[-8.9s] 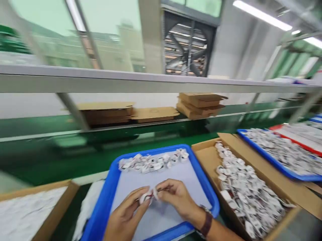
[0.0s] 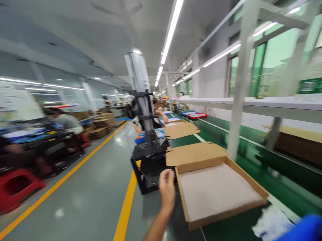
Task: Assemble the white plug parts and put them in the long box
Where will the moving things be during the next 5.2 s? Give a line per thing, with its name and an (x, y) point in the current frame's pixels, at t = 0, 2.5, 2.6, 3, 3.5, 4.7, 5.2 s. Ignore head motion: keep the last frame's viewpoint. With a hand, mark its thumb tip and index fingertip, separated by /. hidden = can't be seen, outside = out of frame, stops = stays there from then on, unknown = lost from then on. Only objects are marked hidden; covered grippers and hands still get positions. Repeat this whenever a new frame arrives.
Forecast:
white plug adapter: hidden hidden hidden outside outside (244, 162) (227, 162)

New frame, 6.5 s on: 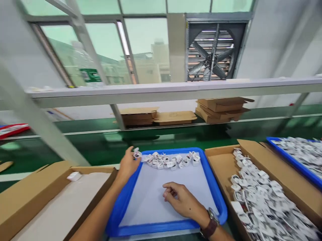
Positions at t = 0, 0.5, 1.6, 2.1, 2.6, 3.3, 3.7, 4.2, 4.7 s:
white plug adapter: (136, 154) (168, 183) (163, 191) (167, 192) (163, 191) stops
left hand: (141, 156)/(135, 146) (165, 188)/(166, 175) (156, 191)/(163, 185) (156, 193)/(163, 186) (158, 193)/(160, 183) (157, 189)/(159, 178) (159, 192)/(152, 176) (159, 189)/(160, 178) (159, 190)/(163, 180)
right hand: (164, 194)/(161, 189) (171, 176)/(166, 174) (163, 194)/(160, 189) (164, 197)/(161, 196) unknown

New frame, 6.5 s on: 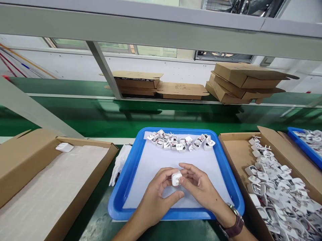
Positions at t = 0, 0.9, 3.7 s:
white plug adapter: (177, 179) (173, 180) (72, 141)
left hand: (181, 191)/(180, 172) (175, 185)/(176, 178) (80, 147)/(75, 142)
right hand: (179, 178)/(177, 165) (178, 185)/(175, 169) (173, 190)/(170, 178)

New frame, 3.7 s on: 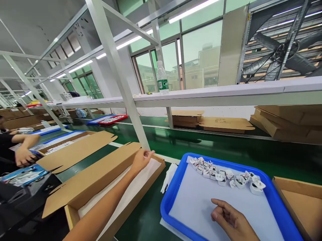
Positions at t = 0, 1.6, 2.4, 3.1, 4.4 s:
white plug adapter: (194, 162) (189, 161) (215, 203) (212, 202) (211, 202)
left hand: (153, 158)/(151, 154) (194, 159)/(192, 155) (215, 205)/(220, 203) (212, 200)/(214, 196) (208, 208)/(214, 198)

